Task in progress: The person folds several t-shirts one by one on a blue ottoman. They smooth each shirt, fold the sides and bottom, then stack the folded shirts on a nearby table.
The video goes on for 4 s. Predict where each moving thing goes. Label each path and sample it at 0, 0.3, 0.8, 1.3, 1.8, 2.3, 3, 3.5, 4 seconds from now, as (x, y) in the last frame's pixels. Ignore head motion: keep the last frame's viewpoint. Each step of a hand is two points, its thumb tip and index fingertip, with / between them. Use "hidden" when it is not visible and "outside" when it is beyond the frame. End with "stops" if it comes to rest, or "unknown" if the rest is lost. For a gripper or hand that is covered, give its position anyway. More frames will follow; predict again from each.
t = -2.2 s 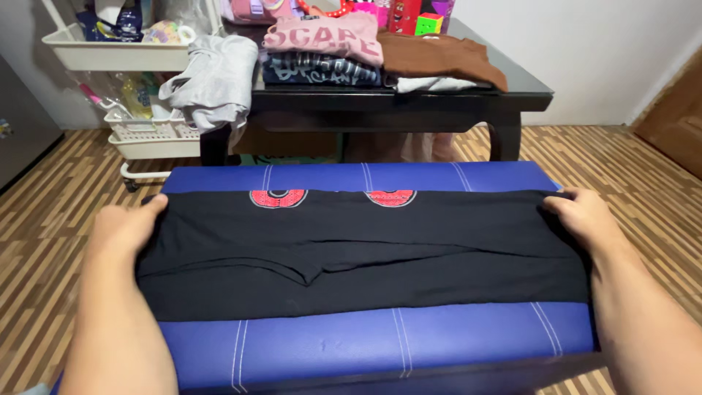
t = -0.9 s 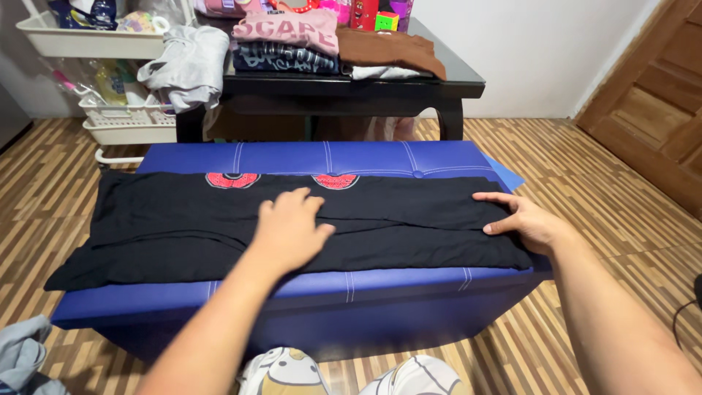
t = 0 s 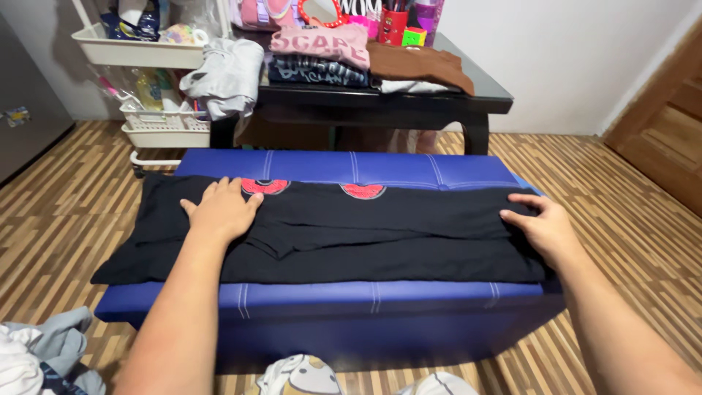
left hand: (257, 200)/(239, 183) (219, 185)/(213, 182) (163, 181)/(152, 187) (166, 174)/(151, 188) (165, 178)/(151, 190) (161, 179)/(146, 191) (166, 226)/(131, 237) (218, 217)/(186, 199) (226, 221)/(197, 207)
right hand: (504, 216)/(511, 200) (519, 200)/(527, 183) (502, 204)/(506, 204) (517, 201)/(523, 193) (520, 196)/(515, 194) (518, 204)/(505, 194) (507, 220)/(507, 198) (504, 232)/(505, 193) (525, 225)/(518, 179)

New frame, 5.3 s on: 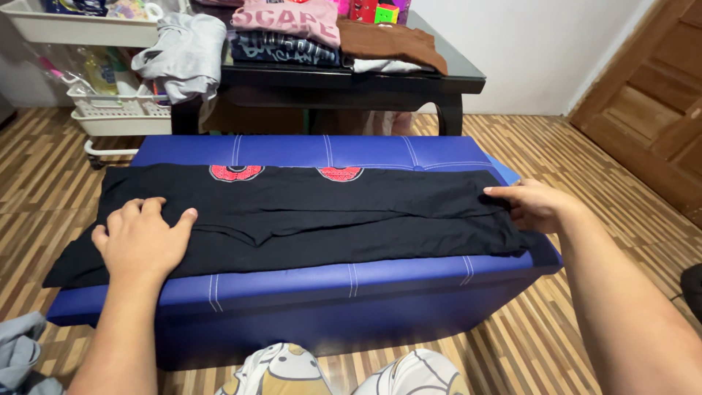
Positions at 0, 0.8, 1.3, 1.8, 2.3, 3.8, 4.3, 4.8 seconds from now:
black printed t-shirt: (307, 217) (308, 216) (306, 217) (306, 217) (332, 222) (288, 220) (275, 225) (268, 223)
left hand: (192, 214)/(159, 201) (192, 215)/(160, 202) (193, 215)/(160, 202) (191, 214)/(159, 200) (170, 218)/(120, 219) (164, 212)/(127, 208) (327, 185)/(312, 189) (340, 172)/(337, 173)
right hand: (488, 193)/(492, 203) (495, 199)/(480, 157) (494, 204)/(478, 182) (496, 221)/(477, 183) (518, 218)/(493, 171) (392, 229)/(401, 198) (421, 250)/(425, 233) (422, 255)/(427, 247)

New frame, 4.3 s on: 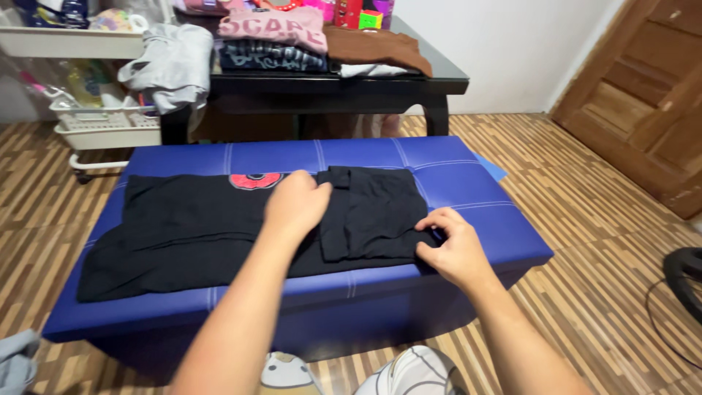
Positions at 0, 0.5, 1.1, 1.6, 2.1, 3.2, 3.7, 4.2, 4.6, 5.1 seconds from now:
left hand: (323, 186)/(309, 190) (336, 173)/(333, 174) (353, 209)/(320, 199) (337, 250)/(331, 228) (339, 173)/(320, 168) (338, 258)/(334, 234) (404, 187)/(407, 180) (403, 170)/(407, 169) (405, 166)/(395, 165) (403, 168)/(403, 166)
right hand: (418, 246)/(421, 229) (419, 251)/(424, 243) (422, 204)/(420, 183) (393, 173)/(394, 172) (360, 205)/(376, 176) (389, 184)/(393, 164) (424, 228)/(439, 238) (433, 241)/(448, 252) (431, 252)/(451, 243) (439, 269)/(465, 266)

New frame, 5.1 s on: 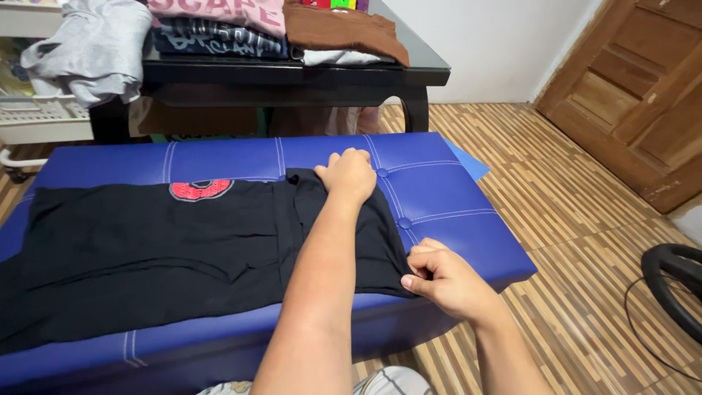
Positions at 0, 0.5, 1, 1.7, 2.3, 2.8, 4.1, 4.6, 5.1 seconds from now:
black printed t-shirt: (208, 250) (209, 242) (211, 236) (211, 238) (221, 234) (311, 225) (334, 205) (314, 220) (314, 234)
left hand: (367, 168)/(367, 165) (321, 233)/(290, 220) (292, 256)/(286, 249) (71, 266)/(13, 261) (66, 233)/(74, 236) (301, 147)/(297, 116) (254, 176)/(252, 174) (240, 186)/(234, 187) (261, 240)/(253, 237)
right hand: (403, 283)/(430, 279) (387, 222)/(378, 212) (303, 218)/(296, 195) (283, 236)/(300, 190) (295, 233)/(299, 199) (356, 184)/(341, 173) (384, 167)/(382, 144) (376, 245)/(392, 204) (354, 197)/(381, 168)

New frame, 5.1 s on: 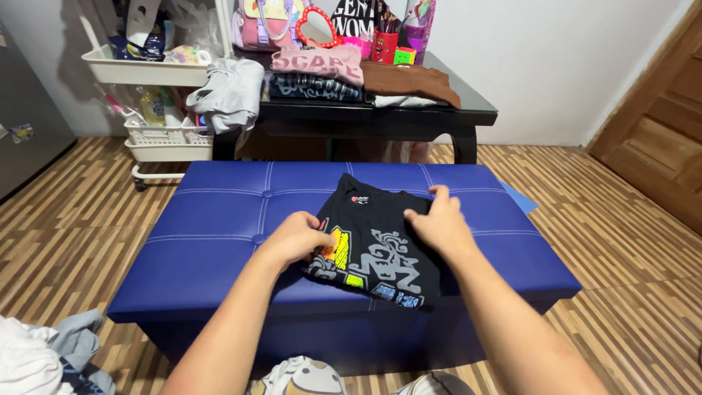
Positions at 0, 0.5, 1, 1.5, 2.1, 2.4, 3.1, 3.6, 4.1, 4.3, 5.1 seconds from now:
black printed t-shirt: (375, 241) (369, 240) (370, 242) (373, 241) (368, 238) (368, 238) (367, 242) (364, 245) (366, 257) (372, 255) (370, 248)
left hand: (333, 241)/(326, 238) (316, 232)/(300, 236) (338, 199)/(323, 202) (341, 182)/(323, 186) (308, 232)/(302, 240) (300, 228)/(292, 236) (281, 250)/(285, 244) (296, 254)/(294, 255) (299, 239)/(289, 241) (339, 233)/(322, 236) (320, 216)/(326, 222)
right hand: (411, 213)/(436, 190) (410, 220)/(420, 208) (410, 222)/(423, 209) (417, 224)/(434, 206) (419, 263)/(430, 246) (413, 288)/(425, 268) (421, 287)/(437, 277) (417, 293)/(417, 299) (442, 280)/(446, 280) (427, 256)/(435, 257) (418, 222)/(413, 233)

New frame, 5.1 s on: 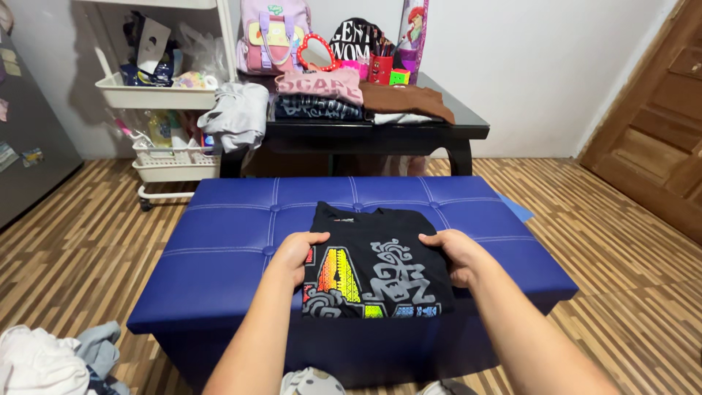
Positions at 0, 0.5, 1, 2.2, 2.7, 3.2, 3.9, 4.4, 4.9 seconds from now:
black printed t-shirt: (375, 263) (374, 170) (368, 225) (359, 166) (349, 250) (342, 251) (335, 257) stops
left hand: (327, 233)/(332, 239) (324, 156)/(329, 156) (319, 189)/(328, 190) (305, 192)/(308, 184) (300, 248)/(306, 250) (287, 249)/(269, 234) (348, 249)/(319, 230) (290, 241)/(276, 249) (278, 245)/(259, 254)
right hand: (421, 237)/(416, 249) (429, 156)/(426, 158) (425, 179)/(411, 182) (402, 196)/(393, 171) (399, 233)/(385, 240) (391, 233)/(399, 219) (333, 254)/(335, 227) (382, 239)/(396, 219) (373, 232)/(390, 220)

